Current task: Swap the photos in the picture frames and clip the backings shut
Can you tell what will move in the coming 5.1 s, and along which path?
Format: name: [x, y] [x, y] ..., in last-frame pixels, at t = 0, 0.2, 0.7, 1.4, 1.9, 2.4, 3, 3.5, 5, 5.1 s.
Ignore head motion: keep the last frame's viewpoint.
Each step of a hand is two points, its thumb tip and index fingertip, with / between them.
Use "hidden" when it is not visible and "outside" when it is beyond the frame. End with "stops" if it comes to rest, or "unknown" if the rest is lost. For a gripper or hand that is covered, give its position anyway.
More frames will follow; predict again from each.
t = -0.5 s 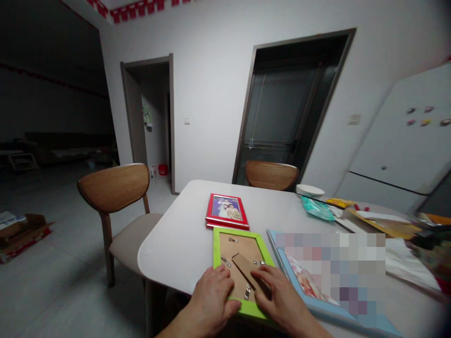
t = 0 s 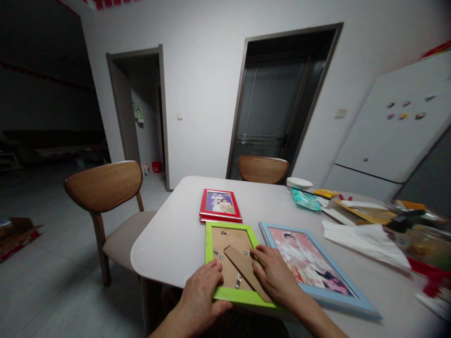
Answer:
left hand: [227, 311]/[225, 286] [228, 310]/[224, 282] [227, 310]/[224, 279] [225, 309]/[225, 280] [226, 308]/[223, 277] [226, 310]/[223, 282] [222, 314]/[219, 276] [238, 313]/[238, 286] [212, 309]/[204, 260] [214, 310]/[203, 260]
right hand: [254, 259]/[249, 253] [252, 256]/[250, 262] [250, 274]/[242, 264] [248, 311]/[233, 287] [218, 256]/[215, 260] [223, 240]/[221, 239] [226, 226]/[228, 230] [258, 230]/[255, 229] [251, 253]/[249, 241] [252, 259]/[250, 245]

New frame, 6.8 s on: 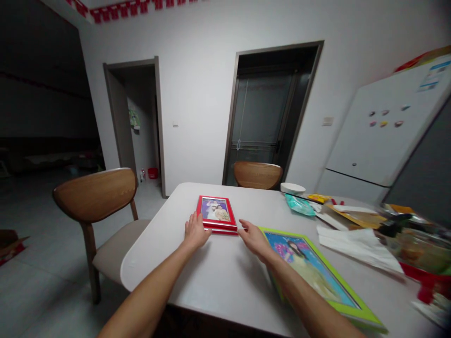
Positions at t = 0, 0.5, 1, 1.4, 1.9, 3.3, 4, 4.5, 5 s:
larger red picture frame: [216, 211] [218, 218] [220, 240] [223, 273] [222, 273] [222, 272] [225, 274] [226, 274] [227, 279]
left hand: [210, 230]/[204, 214] [206, 235]/[203, 228] [221, 244]/[214, 219] [197, 273]/[194, 249] [199, 290]/[192, 255] [195, 286]/[196, 258] [194, 286]/[195, 259] [194, 287]/[194, 259] [201, 286]/[198, 263]
right hand: [240, 230]/[237, 219] [235, 222]/[234, 225] [229, 279]/[222, 249] [199, 317]/[187, 291] [238, 266]/[232, 257] [200, 259]/[201, 263] [214, 251]/[209, 244] [220, 274]/[218, 263] [227, 272]/[220, 253]

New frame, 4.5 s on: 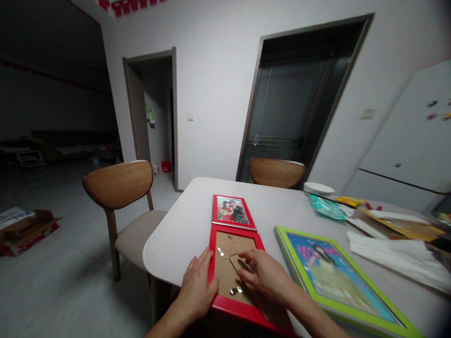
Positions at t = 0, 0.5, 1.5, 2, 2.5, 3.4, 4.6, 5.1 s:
larger red picture frame: [245, 269] [247, 275] [248, 278] [255, 270] [251, 272] stops
larger brown backing board: [242, 269] [244, 267] [190, 255] [188, 251] stops
purple wedding photo with beige back: hidden hidden [246, 276] [249, 264] [209, 251] [214, 259] [211, 227] [259, 265]
left hand: [214, 278]/[213, 252] [221, 279]/[217, 256] [171, 259]/[171, 241] [258, 317]/[243, 262] [202, 262]/[197, 236] [202, 289]/[202, 260] [199, 242]/[201, 230] [228, 273]/[218, 245]
right hand: [240, 269]/[237, 258] [248, 268]/[240, 248] [269, 268]/[263, 252] [271, 247]/[270, 231] [276, 259]/[267, 238] [266, 263]/[261, 249] [230, 243]/[231, 225] [270, 256]/[265, 237]

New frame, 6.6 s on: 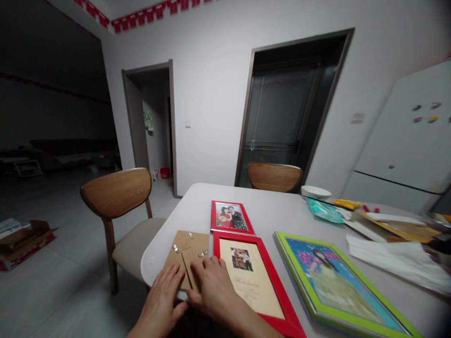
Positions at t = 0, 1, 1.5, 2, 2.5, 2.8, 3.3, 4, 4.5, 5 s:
larger red picture frame: [250, 278] [250, 278] [241, 275] [241, 274] [238, 274] [237, 274] [237, 276] [236, 278] [236, 277] [233, 275]
larger brown backing board: [187, 259] [240, 270] [239, 273] stops
left hand: [178, 302]/[186, 272] [239, 300]/[242, 287] [234, 330]/[226, 283] [235, 323]/[224, 284] [231, 323]/[224, 295] [231, 325]/[225, 297] [232, 326]/[226, 293] [230, 333]/[227, 295] [232, 332]/[224, 285] [228, 324]/[224, 292]
right hand: [190, 292]/[194, 272] [259, 296]/[252, 281] [257, 267]/[249, 260] [255, 266]/[249, 269] [231, 264]/[225, 265] [218, 263]/[216, 268] [219, 265]/[218, 271] [216, 260]/[214, 259] [228, 237]/[230, 241] [236, 297]/[231, 303]

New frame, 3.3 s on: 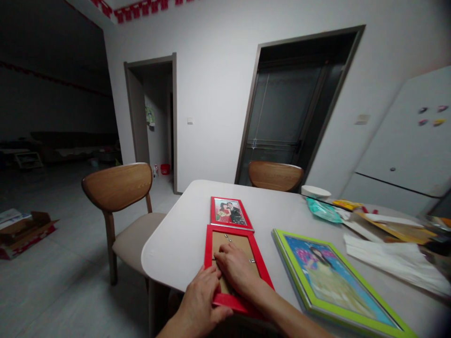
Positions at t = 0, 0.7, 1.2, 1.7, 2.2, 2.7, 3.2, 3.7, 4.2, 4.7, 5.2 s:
larger red picture frame: [238, 269] [237, 271] [237, 270] [234, 269] [237, 269] [277, 255] [348, 274] [335, 271] stops
smaller red picture frame: [230, 213] [230, 213] [230, 213] [230, 213] [230, 213] [230, 213] [230, 213] [230, 213] [229, 233] [229, 248] [226, 255]
larger brown backing board: [237, 266] [237, 266] [237, 266] [237, 266] [237, 266] [262, 246] hidden hidden hidden hidden hidden
purple wedding photo with beige back: hidden hidden hidden hidden hidden hidden [347, 272] [334, 270] stops
left hand: [230, 316]/[225, 285] [228, 323]/[226, 287] [230, 322]/[224, 278] [227, 314]/[223, 285] [228, 314]/[230, 294] [276, 297]/[254, 262] [335, 303]/[324, 266] [272, 262]/[266, 241] [241, 267]/[236, 248] [245, 283]/[245, 272] [209, 252]/[199, 233]
right hand: [219, 259]/[217, 265] [216, 255]/[214, 253] [229, 233]/[230, 236] [235, 290]/[230, 295] [251, 268]/[245, 259] [259, 255]/[254, 258] [361, 265]/[346, 255] [349, 259]/[346, 251] [249, 259]/[248, 244] [262, 250]/[257, 236] [235, 262]/[232, 245]

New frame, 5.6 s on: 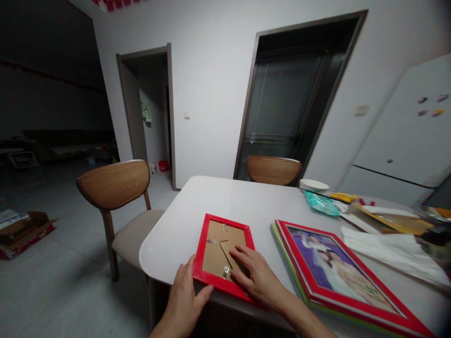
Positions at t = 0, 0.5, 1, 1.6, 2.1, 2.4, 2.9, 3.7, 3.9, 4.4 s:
smaller red picture frame: [229, 254] [228, 262] [229, 261] [229, 261] [229, 264] [230, 266] [233, 266] [235, 263] [237, 262] [251, 263]
smaller brown backing board: [228, 253] [228, 261] [228, 261] [228, 261] [228, 261] [228, 261] [231, 260] [178, 245] [175, 244] [198, 229]
left hand: [205, 288]/[199, 258] [212, 306]/[215, 291] [214, 308]/[213, 275] [211, 310]/[213, 271] [212, 307]/[213, 272] [211, 311]/[211, 270] [218, 293]/[217, 263] [168, 246]/[165, 233] [169, 247]/[165, 237] [181, 235]/[182, 226]
right hand: [234, 274]/[230, 254] [223, 280]/[216, 280] [210, 244]/[209, 248] [223, 234]/[219, 231] [247, 256]/[238, 259] [243, 251]/[237, 249] [244, 266]/[236, 250] [256, 258]/[252, 244] [259, 253]/[258, 237] [219, 240]/[209, 233]

